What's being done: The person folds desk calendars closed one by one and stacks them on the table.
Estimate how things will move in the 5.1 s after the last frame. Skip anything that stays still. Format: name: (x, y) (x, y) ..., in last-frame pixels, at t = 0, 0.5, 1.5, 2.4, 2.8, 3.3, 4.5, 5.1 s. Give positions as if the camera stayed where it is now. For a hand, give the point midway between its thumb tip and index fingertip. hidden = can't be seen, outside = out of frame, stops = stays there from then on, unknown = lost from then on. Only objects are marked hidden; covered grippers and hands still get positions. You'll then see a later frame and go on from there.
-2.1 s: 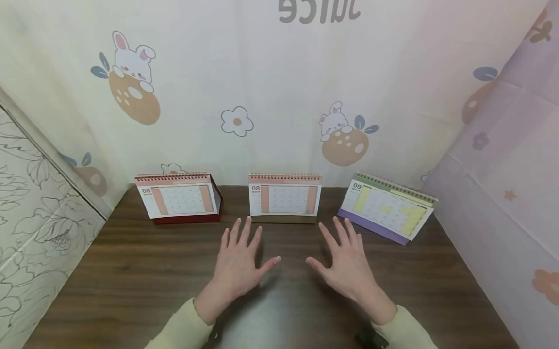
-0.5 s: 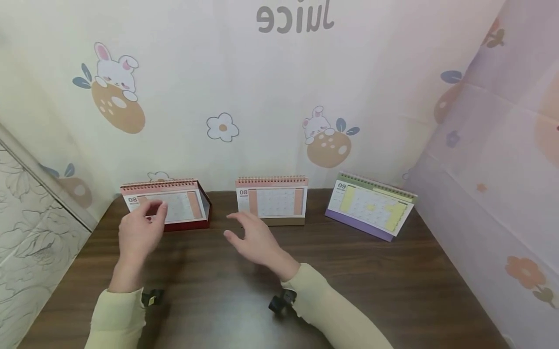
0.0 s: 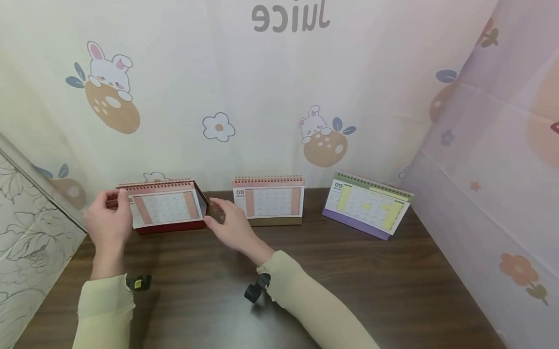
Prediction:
left hand: (127, 192) (117, 187) (123, 187) (123, 188) (127, 186) (127, 183) (125, 182) (125, 180)
right hand: (214, 209) (212, 194) (207, 189) (207, 192) (208, 193) (203, 185) (202, 183) (202, 179)

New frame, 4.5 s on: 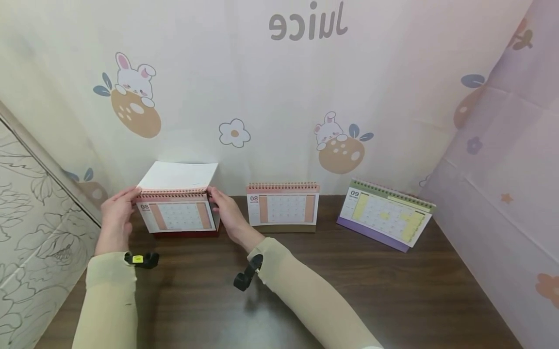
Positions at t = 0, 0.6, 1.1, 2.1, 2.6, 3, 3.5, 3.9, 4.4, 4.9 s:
red desk calendar: (176, 207) (177, 204) (175, 202) (175, 209) (172, 210) (167, 214) (174, 215) stops
right hand: (217, 188) (217, 184) (215, 178) (210, 186) (208, 196) (211, 205) (212, 212) (213, 213) (219, 210) (219, 205)

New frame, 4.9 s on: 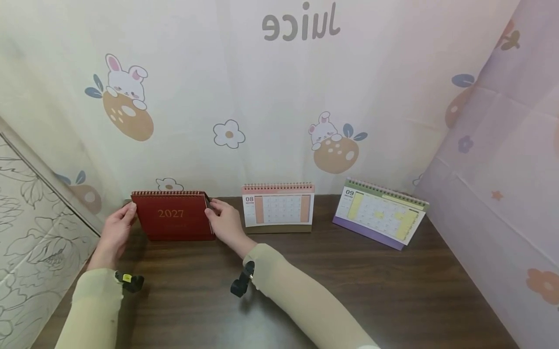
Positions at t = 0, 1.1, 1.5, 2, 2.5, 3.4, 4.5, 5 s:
red desk calendar: (172, 216) (172, 221) (173, 228) (193, 239) (227, 244) (278, 251) (280, 255) (280, 255)
left hand: (140, 203) (143, 205) (141, 213) (159, 226) (195, 235) (251, 240) (249, 255) (251, 269)
right hand: (214, 207) (213, 216) (217, 224) (239, 232) (276, 237) (326, 243) (328, 255) (326, 270)

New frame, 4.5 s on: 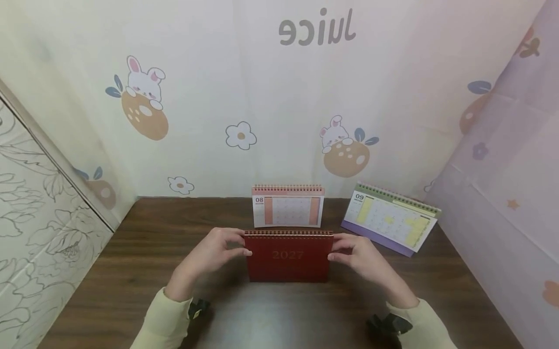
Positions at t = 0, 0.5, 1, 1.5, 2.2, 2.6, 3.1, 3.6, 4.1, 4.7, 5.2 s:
red desk calendar: (288, 256) (289, 256) (288, 257) (288, 254) (288, 254) (289, 261) (287, 271) (287, 276) (288, 283) stops
left hand: (257, 255) (259, 269) (259, 271) (256, 267) (258, 264) (260, 261) (262, 266) (262, 272) (263, 277) (260, 272) (277, 287)
right hand: (337, 258) (334, 273) (333, 278) (335, 275) (334, 273) (335, 273) (333, 279) (334, 283) (336, 289) (335, 280) (322, 287)

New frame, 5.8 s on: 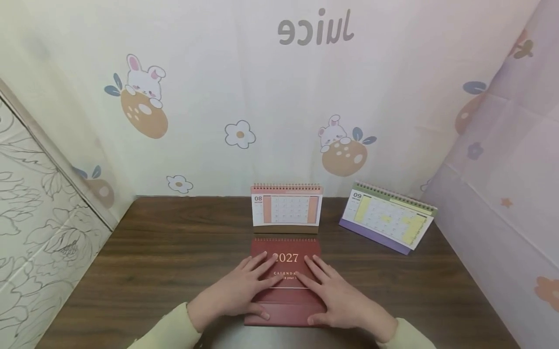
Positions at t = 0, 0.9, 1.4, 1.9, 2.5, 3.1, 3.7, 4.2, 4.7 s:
red desk calendar: (286, 279) (287, 279) (287, 278) (286, 280) (280, 280) (255, 278) (225, 280) (200, 277) (189, 275)
left hand: (286, 299) (286, 298) (267, 279) (260, 277) (254, 278) (225, 277) (195, 278) (172, 273) unknown
right hand: (309, 299) (309, 298) (329, 280) (332, 286) (326, 288) (297, 285) (265, 288) (241, 283) (229, 281)

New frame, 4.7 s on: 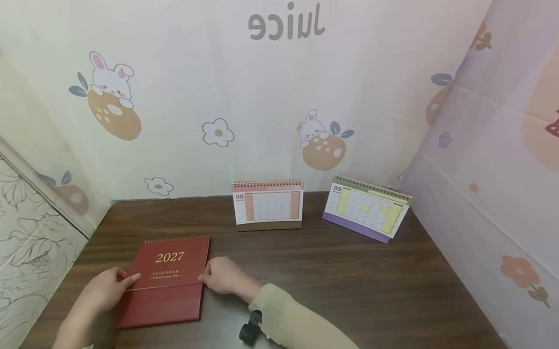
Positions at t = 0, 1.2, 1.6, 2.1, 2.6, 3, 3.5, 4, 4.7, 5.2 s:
right hand: (212, 282) (238, 259) (277, 233) (321, 201) (315, 191) (314, 191) (313, 191) (314, 190) (313, 187) (313, 184)

